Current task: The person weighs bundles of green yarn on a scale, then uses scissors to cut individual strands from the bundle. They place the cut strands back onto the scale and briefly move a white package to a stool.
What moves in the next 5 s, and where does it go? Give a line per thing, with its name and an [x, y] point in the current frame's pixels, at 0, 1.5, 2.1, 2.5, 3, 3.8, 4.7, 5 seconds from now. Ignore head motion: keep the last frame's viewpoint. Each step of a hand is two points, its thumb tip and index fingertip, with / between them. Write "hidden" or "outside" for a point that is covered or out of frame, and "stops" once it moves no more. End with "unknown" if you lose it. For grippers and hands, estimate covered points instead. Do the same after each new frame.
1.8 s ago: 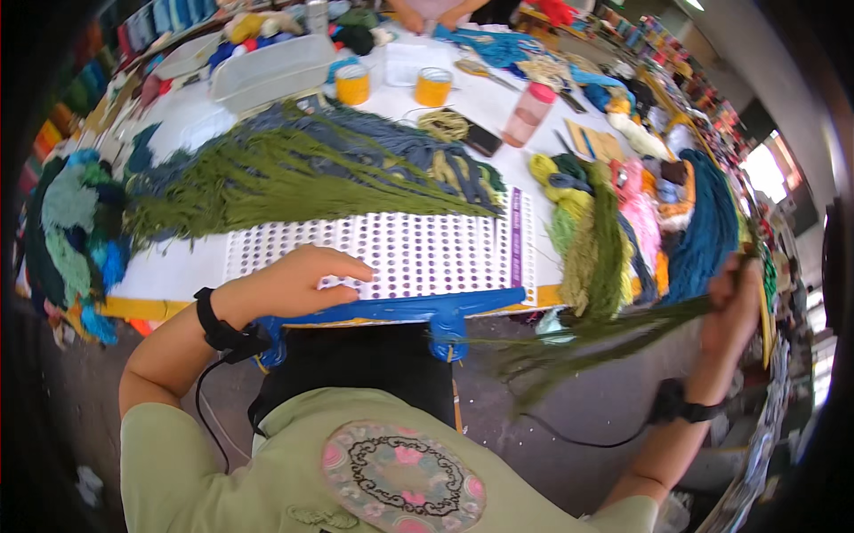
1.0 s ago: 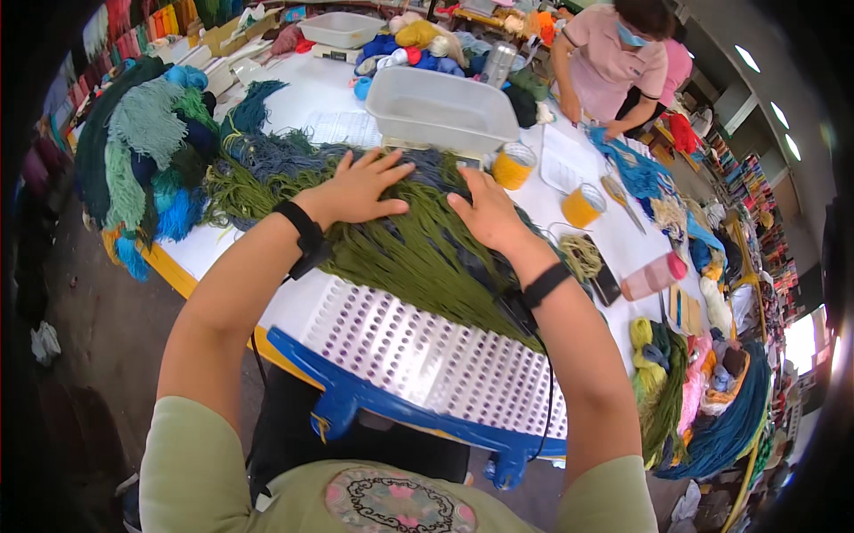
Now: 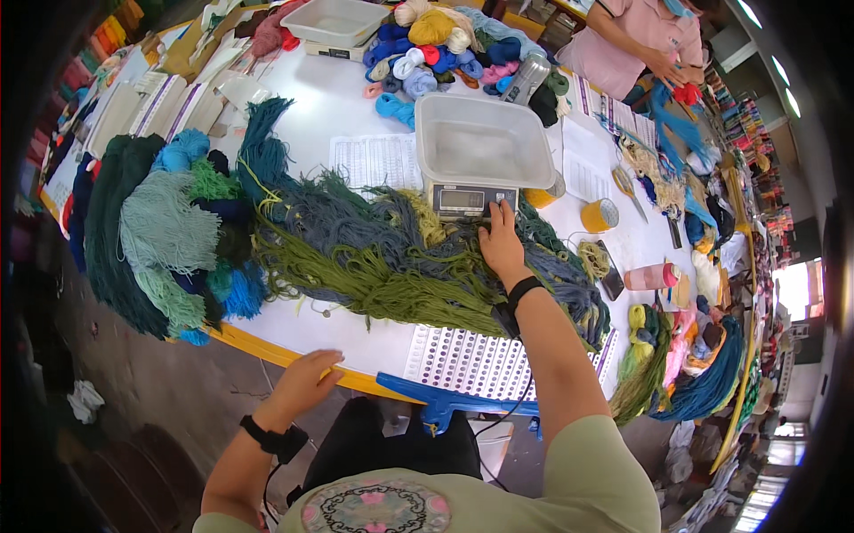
dark green yarn skein: [109, 220] [109, 220] [137, 228] [123, 227] [42, 240] [83, 289] [133, 283] [143, 283]
dark green yarn skein: [128, 180] [128, 180] [146, 191] [131, 189] [51, 224] [98, 266] [163, 272] [189, 280]
left hand: [340, 375]/[341, 357] [229, 200]/[221, 161] [148, 195]/[126, 172] [111, 180]/[118, 175] [44, 233]/[70, 190] [63, 220]/[86, 193] [64, 161]/[120, 156] [69, 169]/[120, 174]
right hand: [484, 228]/[496, 202] [487, 244]/[491, 215] [467, 268]/[480, 230] [319, 306]/[305, 254] unknown

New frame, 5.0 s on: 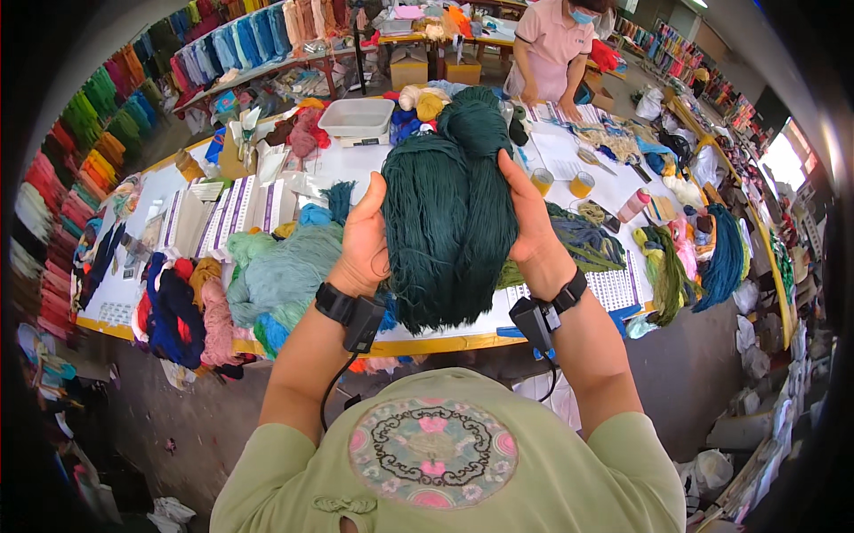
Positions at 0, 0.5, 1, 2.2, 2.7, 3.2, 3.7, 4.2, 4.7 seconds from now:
dark green yarn skein: [424, 227] [278, 256] [281, 250] [259, 281] stops
dark green yarn skein: [483, 193] [515, 245] [497, 252] [477, 249] [475, 288] [551, 274] [490, 321] [466, 291] [472, 275]
left hand: [377, 171]/[436, 169] [234, 229]/[259, 227] [279, 245]/[263, 222] [452, 263]/[439, 240] [486, 278]/[480, 257] [487, 402]/[505, 392] [489, 326]/[495, 220] [498, 276]/[489, 240] [507, 264]/[496, 235]
right hand: [503, 151]/[454, 156] [553, 214]/[520, 208] [537, 239]/[498, 241] [508, 242]/[496, 224] [492, 290]/[464, 231] [569, 189]/[513, 115] [541, 264]/[532, 253] [507, 280]/[510, 272] [517, 255]/[514, 254]

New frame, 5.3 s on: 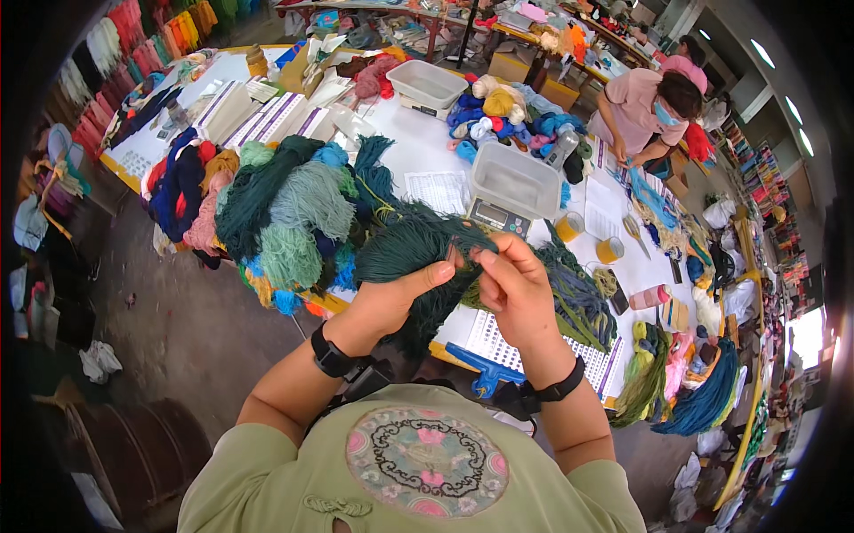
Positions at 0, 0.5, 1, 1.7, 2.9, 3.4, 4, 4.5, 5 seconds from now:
dark green yarn skein: [407, 256] [330, 308] [206, 304] [330, 278] [380, 279] [379, 285] [375, 293] [376, 294] [381, 287]
thin bunch of dark green yarn strands: [475, 244] [506, 273] [573, 301] [575, 148] [521, 193] [521, 193] [522, 186] [518, 190] [506, 240]
left hand: [455, 268]/[460, 230] [223, 239]/[228, 246] [142, 276]/[148, 270] [293, 270]/[306, 283] [402, 279]/[396, 299] [396, 288]/[394, 303] [388, 298]/[387, 309] [389, 296]/[389, 308] [397, 285]/[395, 294]
right hand: [485, 252]/[484, 259] [605, 257]/[605, 265] [632, 255]/[633, 261] [645, 102]/[636, 104] [514, 240]/[518, 230] [515, 218]/[524, 201] [500, 188]/[502, 204] [507, 212]/[517, 208] [507, 331]/[507, 333]

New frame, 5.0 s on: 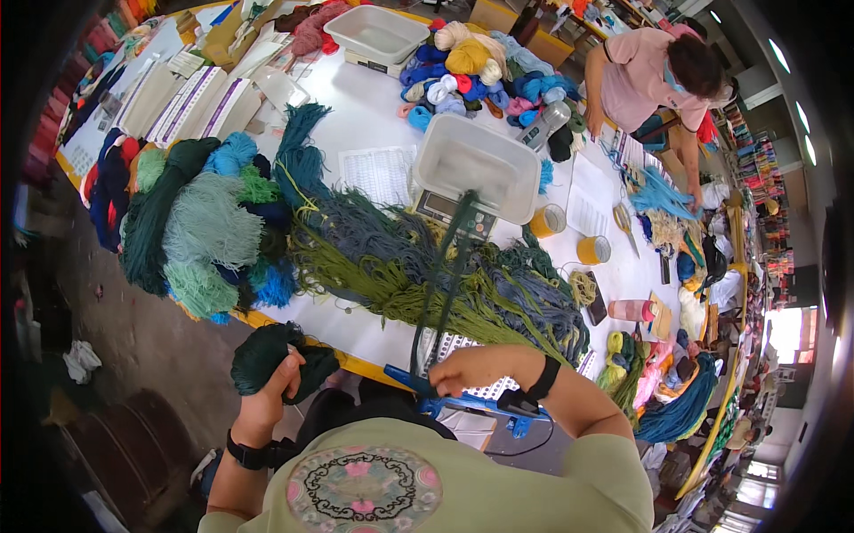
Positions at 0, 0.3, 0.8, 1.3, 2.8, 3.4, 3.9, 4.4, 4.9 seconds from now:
dark green yarn skein: [275, 358] [283, 355] [286, 356] [320, 379] [402, 509] [403, 528] outside outside outside
thin bunch of dark green yarn strands: [446, 280] [432, 310] [432, 310] [378, 399] hidden hidden hidden hidden hidden
wooden stool with tied white cushion: [470, 428] [470, 428] [470, 428] [470, 428] [416, 511] [378, 532] stops
left hand: [293, 356]/[295, 362] [300, 353]/[303, 358] [310, 356]/[312, 352] [346, 401]/[363, 369] [384, 526]/[399, 499] outside/[410, 519] outside outside outside
right hand: [448, 375]/[448, 375] [474, 245]/[474, 238] [460, 242]/[464, 236] [397, 396]/[399, 389] [413, 504]/[406, 505] outside outside unknown

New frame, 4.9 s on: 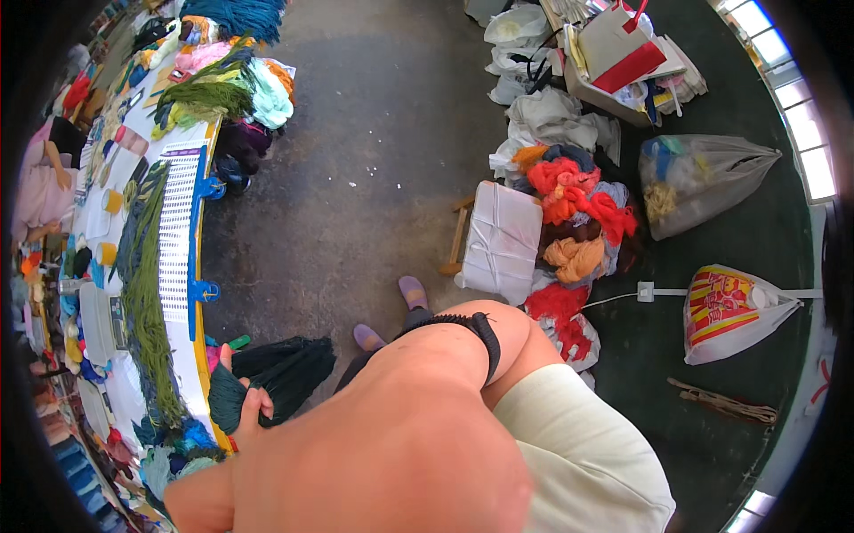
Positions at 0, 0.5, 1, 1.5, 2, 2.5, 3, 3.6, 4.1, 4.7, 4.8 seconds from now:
dark green yarn skein: [264, 380] [214, 389] [198, 371] [183, 490] [187, 504] [164, 473] [156, 452] [138, 447] stops
thin bunch of dark green yarn strands: hidden hidden hidden [85, 326] [35, 334] [60, 328] [100, 321] stops
left hand: [240, 388]/[206, 350] [236, 394]/[189, 352] [211, 357]/[178, 345] [174, 525]/[161, 500] [169, 488]/[173, 477] [162, 480]/[167, 471] [150, 448]/[155, 441] [115, 434]/[113, 421] [125, 431]/[121, 428] stops
right hand: outside [243, 399]/[235, 385] [223, 340]/[224, 334] [60, 284]/[70, 294] unknown

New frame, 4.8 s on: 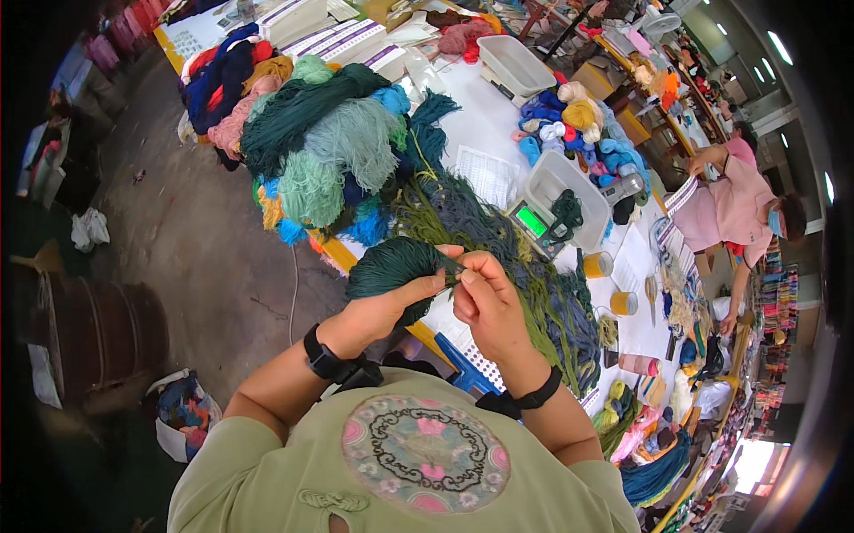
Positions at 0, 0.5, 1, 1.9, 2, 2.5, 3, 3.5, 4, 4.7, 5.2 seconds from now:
dark green yarn skein: [394, 270] [353, 299] [263, 335] [314, 313] [321, 306] [367, 278] [364, 281] [328, 308] [209, 246] [255, 265] [373, 303]
thin bunch of dark green yarn strands: [564, 215] [564, 215] [564, 215] [565, 210] [569, 208] [536, 222] [438, 264] [470, 305] [566, 335] [677, 225] [568, 205]
left hand: [439, 281]/[452, 265] [340, 320]/[342, 316] [238, 316]/[242, 323] [274, 311]/[280, 322] [286, 302]/[295, 312] [307, 243]/[395, 239] [406, 287]/[456, 259] [312, 292]/[342, 311] [116, 178]/[124, 173] [187, 225]/[209, 219] [366, 311]/[363, 324]
right hand: [464, 276]/[460, 272] [601, 202]/[585, 205] [656, 159]/[650, 160] [547, 247]/[552, 240] [549, 239]/[555, 235] [400, 315]/[417, 307] [431, 302]/[442, 301] [528, 322]/[522, 325] [644, 352]/[641, 359] [781, 218]/[774, 210] [568, 223]/[573, 221]

